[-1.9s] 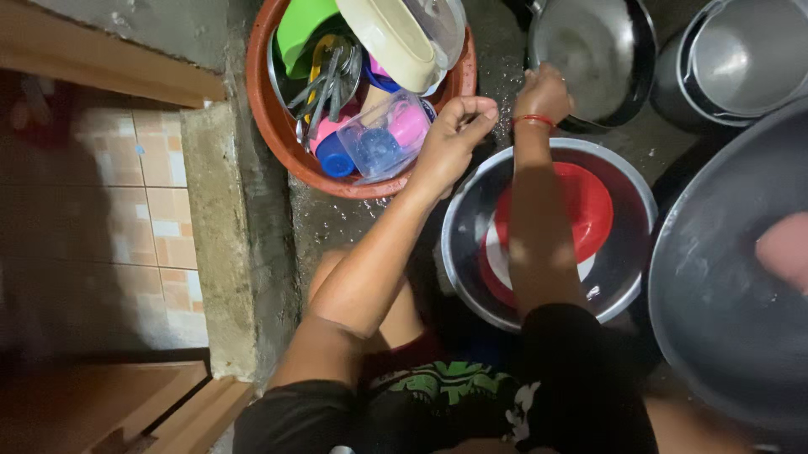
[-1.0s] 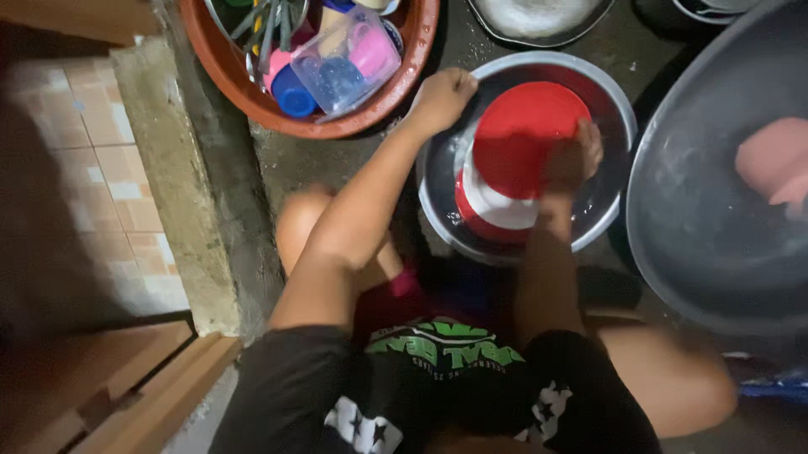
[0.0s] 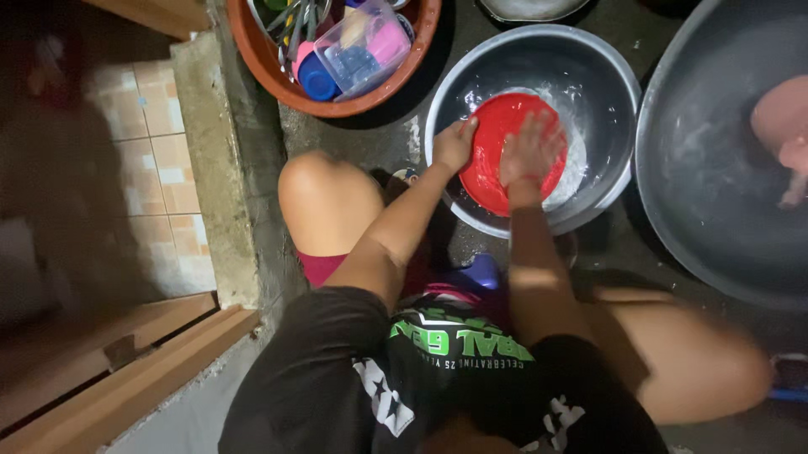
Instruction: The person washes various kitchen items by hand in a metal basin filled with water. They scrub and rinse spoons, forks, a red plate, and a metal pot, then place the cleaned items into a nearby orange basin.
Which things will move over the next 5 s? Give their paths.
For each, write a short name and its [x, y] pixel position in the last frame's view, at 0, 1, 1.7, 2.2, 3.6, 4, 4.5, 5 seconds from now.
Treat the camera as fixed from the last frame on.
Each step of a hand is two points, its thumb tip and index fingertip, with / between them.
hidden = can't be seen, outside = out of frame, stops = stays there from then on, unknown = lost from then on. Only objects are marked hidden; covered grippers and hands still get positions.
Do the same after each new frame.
red plastic plate: [511, 149] [531, 104] [520, 139] [531, 117] hidden outside stops
white plate: [569, 158] [569, 158] [569, 158] [569, 158] [510, 108] [525, 103] [581, 97] [526, 99]
left hand: [474, 121]/[469, 134] [475, 73]/[472, 90] [473, 131]/[473, 105] [467, 138]/[471, 112] [480, 117]/[464, 115] [476, 98]/[473, 101] [486, 78]/[490, 86] [474, 80]/[475, 88]
right hand: [507, 136]/[532, 113] [480, 112]/[486, 76] [535, 171]/[550, 161] [578, 137]/[586, 125] [569, 115]/[587, 101] [536, 122]/[566, 102] [507, 98]/[528, 63] [532, 144]/[560, 124]

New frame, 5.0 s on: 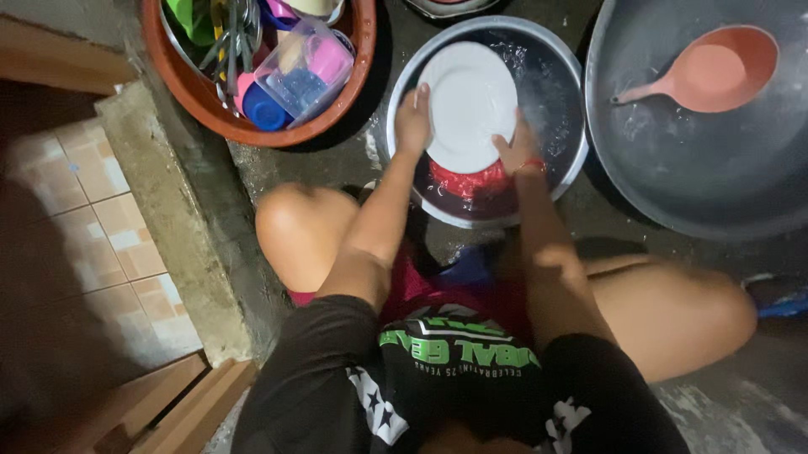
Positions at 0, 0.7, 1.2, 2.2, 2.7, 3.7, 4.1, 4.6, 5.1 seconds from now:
white plate: [468, 107] [478, 125] [481, 64] hidden hidden hidden hidden hidden outside
red plastic plate: [468, 182] [468, 182] [468, 182] [462, 143] [467, 148] [485, 132] [484, 137] [480, 132] [490, 135]
left hand: [423, 90]/[427, 96] [430, 125]/[424, 115] [430, 81]/[422, 64] [440, 133]/[422, 124] [434, 130]/[433, 122] [431, 127]/[428, 125] [426, 136]/[422, 132] [428, 103]/[425, 107] [431, 98]/[438, 105]
right hand: [492, 140]/[515, 116] [516, 138]/[526, 133] [540, 90]/[549, 77] [522, 83]/[524, 79] [506, 153]/[511, 150] [505, 149]/[538, 125] [515, 140]/[534, 117] [515, 135]/[540, 111] [476, 105]/[504, 73]

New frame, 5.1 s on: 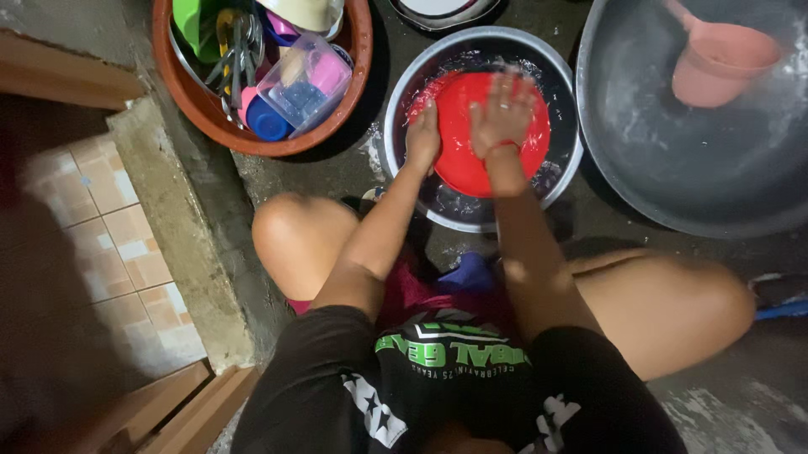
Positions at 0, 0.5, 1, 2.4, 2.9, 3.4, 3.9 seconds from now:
red plastic plate: [489, 132] [445, 111] [478, 151] outside outside hidden hidden
red plastic plate: [425, 103] [425, 103] [425, 103] [425, 103] [425, 103] [463, 110] [460, 101]
left hand: [430, 101]/[437, 108] [400, 84]/[405, 85] [427, 131]/[429, 122] [432, 124]/[402, 77] [425, 127]/[419, 86] [436, 145]/[434, 144] [446, 129]/[433, 119]
right hand: [474, 105]/[501, 73] [478, 152]/[479, 148] [518, 157]/[528, 146] [493, 22]/[495, 21] [497, 46]/[501, 36] [513, 146]/[516, 149] [542, 121]/[544, 118]

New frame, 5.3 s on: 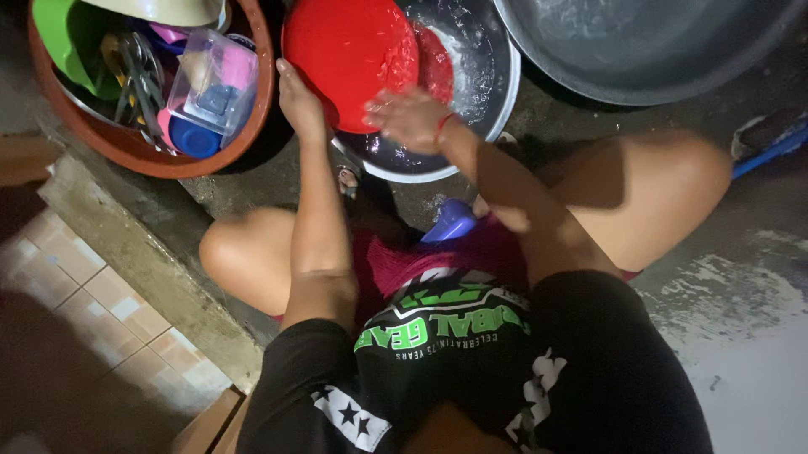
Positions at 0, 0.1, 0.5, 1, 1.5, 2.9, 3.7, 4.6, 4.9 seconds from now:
red plastic plate: [350, 58] [351, 65] [397, 93] [401, 82] [404, 34] hidden hidden hidden hidden
red plastic plate: [433, 67] [433, 67] [433, 67] [433, 67] [433, 67] [433, 67] [413, 55] [414, 80] [410, 75]
left hand: [284, 65]/[293, 59] [297, 69]/[302, 63] [342, 84]/[353, 89] [345, 93]/[353, 89] [339, 54]/[342, 43] [376, 87]/[349, 56] [390, 96]/[371, 80] [366, 83]/[369, 97] [352, 74]/[342, 84]
right hand: [388, 129]/[373, 112] [405, 104]/[403, 81] [442, 102]/[449, 77] [459, 76]/[461, 62] [464, 38]/[469, 23] outside [451, 27]/[458, 21] [466, 48]/[471, 51] [461, 37]/[464, 40]

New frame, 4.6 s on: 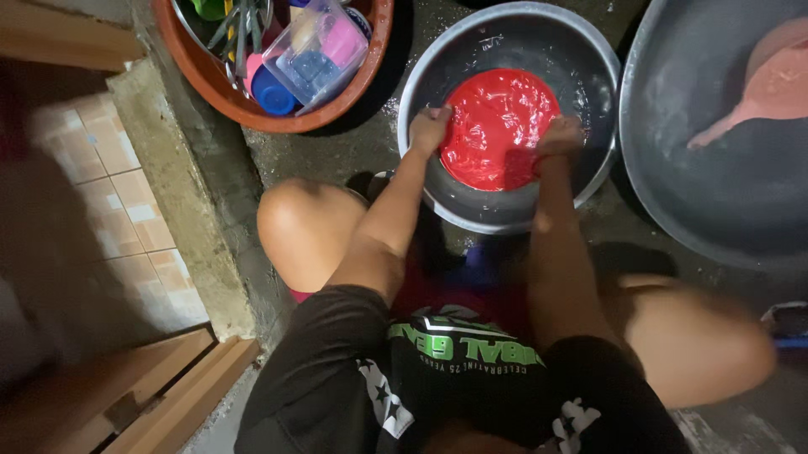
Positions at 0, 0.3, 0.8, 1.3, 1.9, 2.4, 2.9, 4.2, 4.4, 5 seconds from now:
red plastic plate: [499, 129] [498, 124] [485, 111] [485, 97] [468, 79] [460, 34] outside outside stops
red plastic plate: hidden hidden hidden hidden [488, 129] [488, 129] [488, 129] [499, 135] [489, 104] [466, 56]
left hand: [452, 111]/[448, 123] [444, 98]/[429, 101] [418, 83]/[429, 83] [413, 73]/[422, 74] [410, 64]/[416, 46] [397, 59]/[400, 45] [451, 97]/[432, 92] [441, 90]/[449, 94] [425, 76]/[434, 81] [393, 57]/[407, 37]
right hand: [558, 117]/[560, 122] [560, 109]/[561, 112] [544, 92]/[553, 77] [428, 129]/[430, 93] [450, 113]/[455, 70] [508, 63]/[502, 63] outside [474, 104]/[496, 64] [437, 122]/[439, 81] [515, 70]/[525, 62]

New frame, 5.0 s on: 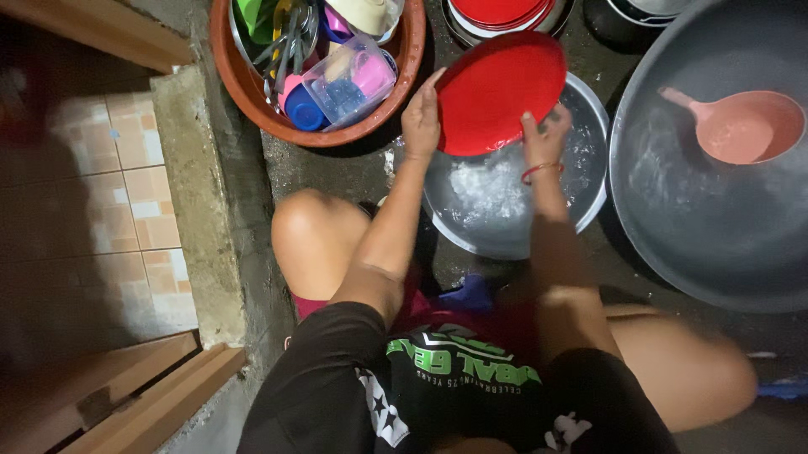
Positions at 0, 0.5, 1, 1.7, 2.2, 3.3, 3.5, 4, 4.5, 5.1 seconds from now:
red plastic plate: [499, 93] [521, 14] [506, 2] [498, 6] [498, 6] hidden hidden hidden hidden hidden
metal pot with wire handle: [656, 8] [656, 8] [656, 8] [671, 2] outside [516, 153] [524, 151] [522, 149] [490, 144] [496, 155]
left hand: [429, 89]/[441, 74] [443, 123]/[424, 103] [443, 120]/[429, 122] [440, 122]/[427, 118] [443, 120]/[427, 111] [476, 170]/[480, 157] [477, 184]/[479, 177] [469, 182]/[477, 152] [437, 150]/[438, 147] [450, 154]/[446, 146]
right hand: [532, 113]/[541, 108] [553, 48]/[542, 56] [526, 15]/[526, 13] [616, 24]/[620, 12] outside [499, 205]/[492, 183] [507, 182]/[504, 167] [507, 190]/[503, 184] [498, 197]/[498, 185] [513, 189]/[513, 178]

